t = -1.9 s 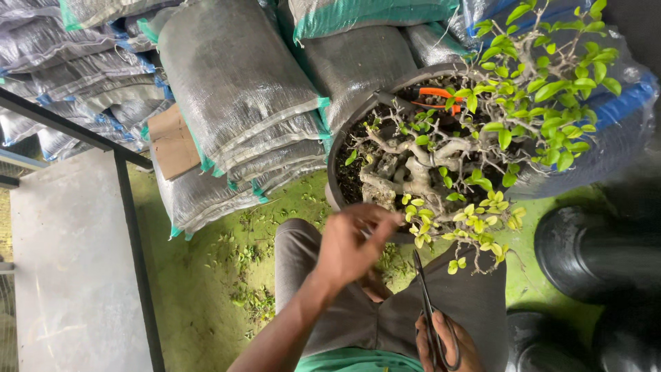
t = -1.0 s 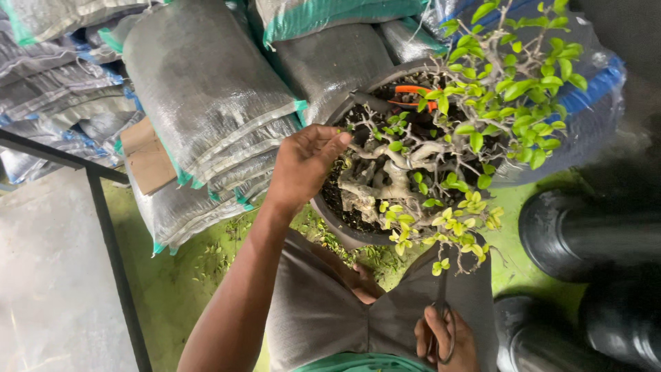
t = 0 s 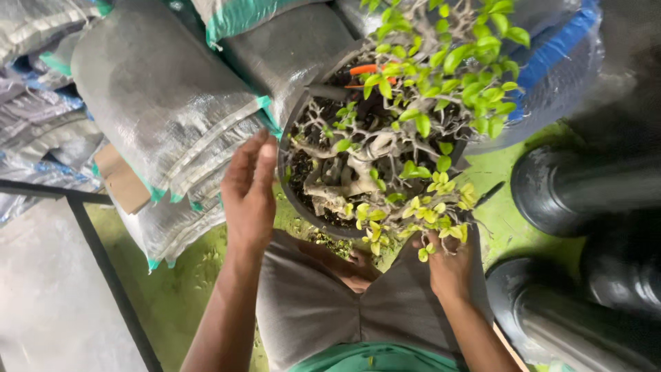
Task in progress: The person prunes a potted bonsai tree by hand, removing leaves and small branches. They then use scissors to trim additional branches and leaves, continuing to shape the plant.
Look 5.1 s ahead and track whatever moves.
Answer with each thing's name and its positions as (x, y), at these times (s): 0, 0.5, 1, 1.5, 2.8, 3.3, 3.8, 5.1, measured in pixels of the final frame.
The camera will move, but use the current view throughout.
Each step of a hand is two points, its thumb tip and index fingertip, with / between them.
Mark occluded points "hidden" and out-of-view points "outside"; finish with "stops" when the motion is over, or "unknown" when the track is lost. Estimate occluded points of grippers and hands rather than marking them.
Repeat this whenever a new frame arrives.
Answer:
black metal bonsai scissors: (470, 214) (332, 308) (214, 325) (185, 332) (189, 336) (187, 337) (188, 339) (193, 335)
left hand: (271, 158)/(276, 148) (340, 302)/(355, 293) (223, 317)/(229, 299) (191, 323)/(199, 305) (199, 325)/(202, 309) (197, 325)/(201, 309) (197, 326)/(202, 311) (202, 323)/(209, 308)
right hand: (431, 234)/(447, 249) (348, 323)/(348, 304) (377, 219)/(389, 230) (366, 238)/(366, 234) (361, 219)/(363, 220) (338, 230)/(342, 220) (358, 230)/(355, 228) (439, 219)/(452, 205)

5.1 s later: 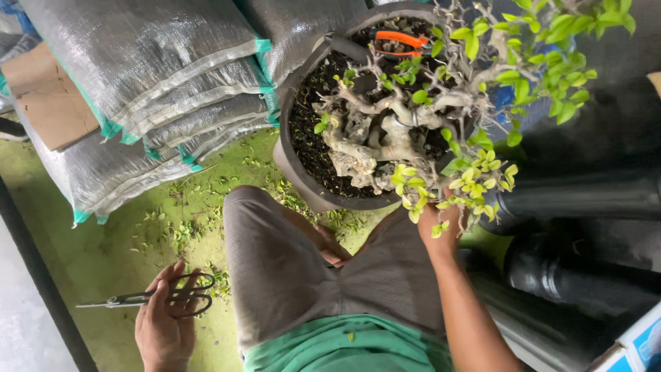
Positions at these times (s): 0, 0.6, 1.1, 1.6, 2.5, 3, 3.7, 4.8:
black metal bonsai scissors: (151, 299) (166, 286) (188, 268) (189, 274) (164, 265) (173, 263) (183, 264) (176, 271)
left hand: (162, 285)/(171, 270) (180, 272)/(187, 258) (201, 253)/(209, 244) (201, 255)/(210, 247) (179, 249)/(187, 244) (188, 246)/(195, 239) (196, 246)/(204, 242) (189, 252)/(198, 244)
right hand: (432, 201)/(444, 190) (405, 204)/(415, 217) (404, 205)/(407, 187) (386, 193)/(380, 192) (418, 182)/(421, 179) (394, 192)/(406, 164) (412, 194)/(431, 164) (444, 152)/(451, 139)

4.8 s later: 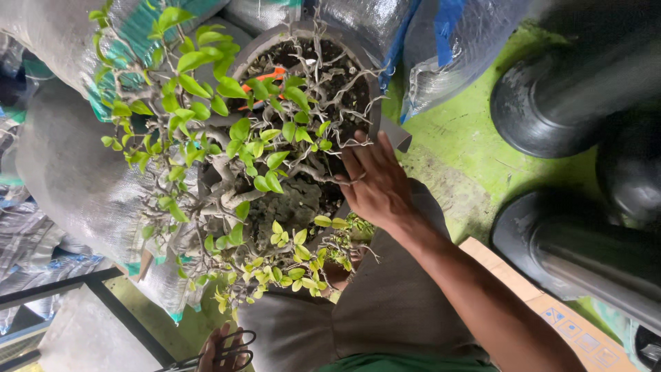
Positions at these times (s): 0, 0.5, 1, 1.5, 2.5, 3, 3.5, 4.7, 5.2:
right hand: (336, 173)/(342, 152) (318, 164)/(328, 105) (320, 183)/(331, 154) (321, 210)/(320, 186) (332, 229)/(318, 201) (311, 250)/(315, 217) (340, 132)/(343, 97) (348, 142)/(336, 131) (335, 148)/(329, 123)

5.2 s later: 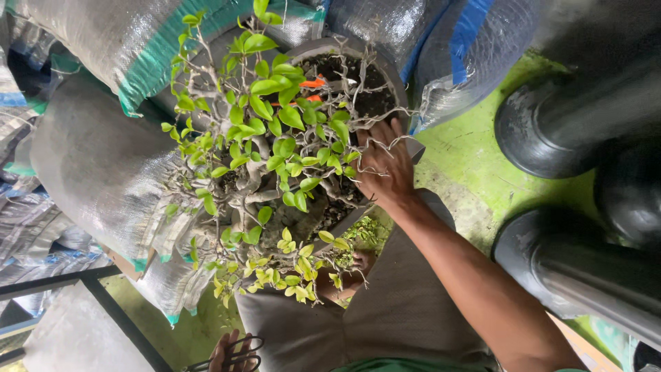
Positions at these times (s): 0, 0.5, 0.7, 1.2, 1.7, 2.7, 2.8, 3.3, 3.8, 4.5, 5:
black metal bonsai scissors: (217, 362) (215, 357) (217, 360) (216, 358) (216, 359) (220, 355) (221, 357) (222, 352) (220, 353) (222, 352) (232, 352)
right hand: (358, 154)/(355, 130) (340, 185)/(353, 159) (349, 196)/(359, 166) (327, 218)/(334, 188) (325, 235)/(331, 198) (331, 206)/(328, 181) (332, 214)/(333, 184) (335, 236)/(329, 202) (345, 233)/(323, 211) (364, 160)/(370, 134) (354, 104)/(350, 74)

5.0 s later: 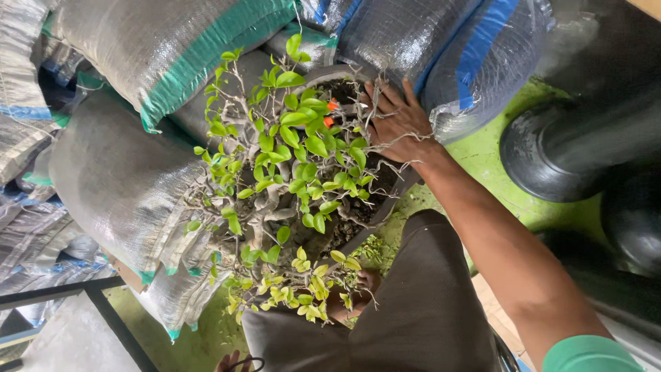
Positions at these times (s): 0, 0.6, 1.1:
right hand: (365, 126)/(362, 97) (376, 154)/(377, 139) (376, 184)/(376, 171)

